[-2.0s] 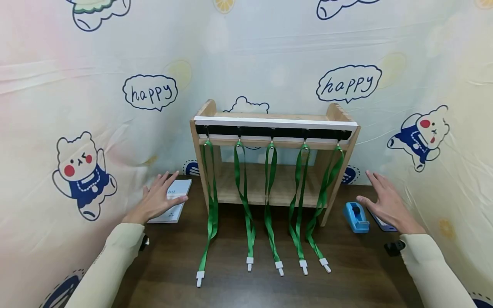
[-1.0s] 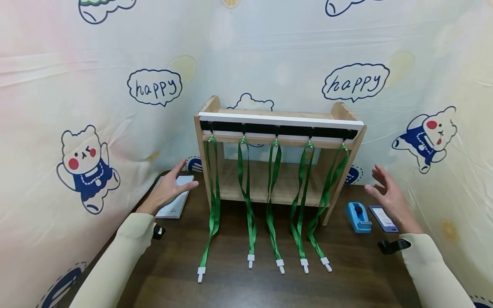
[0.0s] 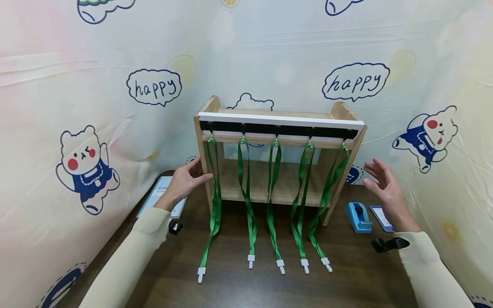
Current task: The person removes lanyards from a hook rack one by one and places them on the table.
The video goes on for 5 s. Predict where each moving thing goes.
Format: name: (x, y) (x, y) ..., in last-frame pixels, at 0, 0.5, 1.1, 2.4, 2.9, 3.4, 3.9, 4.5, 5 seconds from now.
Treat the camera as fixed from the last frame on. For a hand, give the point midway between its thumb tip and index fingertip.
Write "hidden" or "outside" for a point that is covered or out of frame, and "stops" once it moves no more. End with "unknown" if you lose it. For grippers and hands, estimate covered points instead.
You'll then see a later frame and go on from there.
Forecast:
right hand: (362, 168) (358, 166) (362, 160) (338, 155) (330, 154) (329, 150) (331, 150) (333, 151) (342, 153)

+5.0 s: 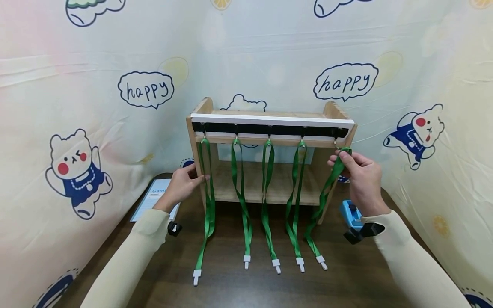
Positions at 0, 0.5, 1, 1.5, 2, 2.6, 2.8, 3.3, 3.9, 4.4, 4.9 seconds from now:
green lanyard with white clip: (323, 199) (335, 203) (348, 211) (352, 220) (347, 239) (341, 244) (340, 244) (332, 241) (328, 241) stops
right hand: (333, 152) (354, 155) (369, 162) (370, 174) (355, 194) (337, 208) (332, 211) (322, 218) (319, 222) (321, 225) (322, 226)

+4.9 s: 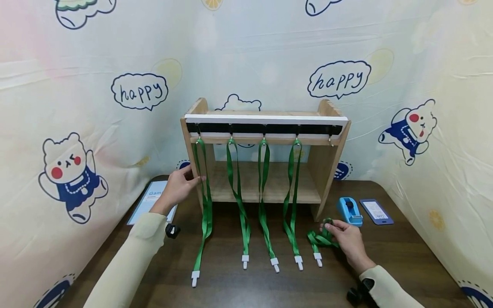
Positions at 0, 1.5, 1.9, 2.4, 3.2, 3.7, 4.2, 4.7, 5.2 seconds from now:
right hand: (319, 224) (336, 196) (344, 175) (338, 154) (305, 147) (292, 150) (285, 149) (281, 146) (283, 145)

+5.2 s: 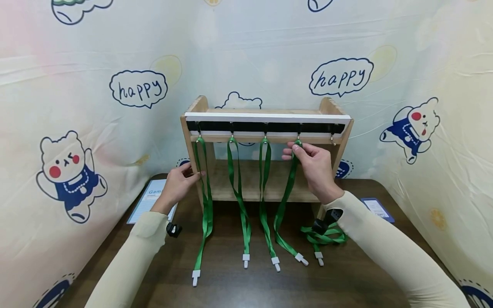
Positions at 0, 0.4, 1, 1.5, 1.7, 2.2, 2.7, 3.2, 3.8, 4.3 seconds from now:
green lanyard with white clip: (283, 201) (286, 203) (296, 210) (300, 218) (298, 225) (291, 236) (293, 245) stops
right hand: (284, 144) (291, 146) (308, 153) (311, 166) (304, 176) (287, 201) (281, 217) (282, 221) (283, 217) (288, 207)

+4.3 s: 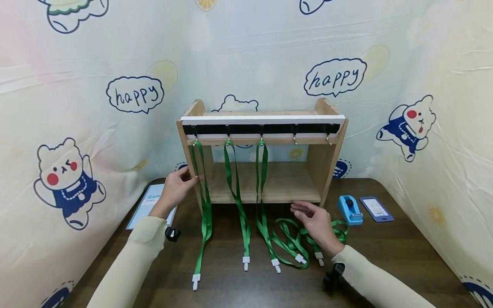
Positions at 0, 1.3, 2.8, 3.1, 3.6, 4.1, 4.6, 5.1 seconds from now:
green lanyard with white clip: (260, 203) (260, 203) (258, 203) (258, 204) (257, 204) (259, 204) (260, 216) (261, 222)
right hand: (286, 208) (284, 155) (254, 149) (250, 150) (242, 150) (246, 149) (252, 173) (258, 190)

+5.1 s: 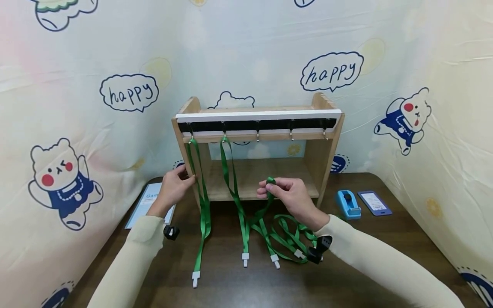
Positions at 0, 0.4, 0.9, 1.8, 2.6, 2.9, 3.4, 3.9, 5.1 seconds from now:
green lanyard with white clip: (259, 219) (264, 227) (267, 231) (264, 242) stops
right hand: (256, 186) (263, 196) (269, 200) (258, 225) (247, 217) (246, 217) (249, 216) (250, 215) (264, 180)

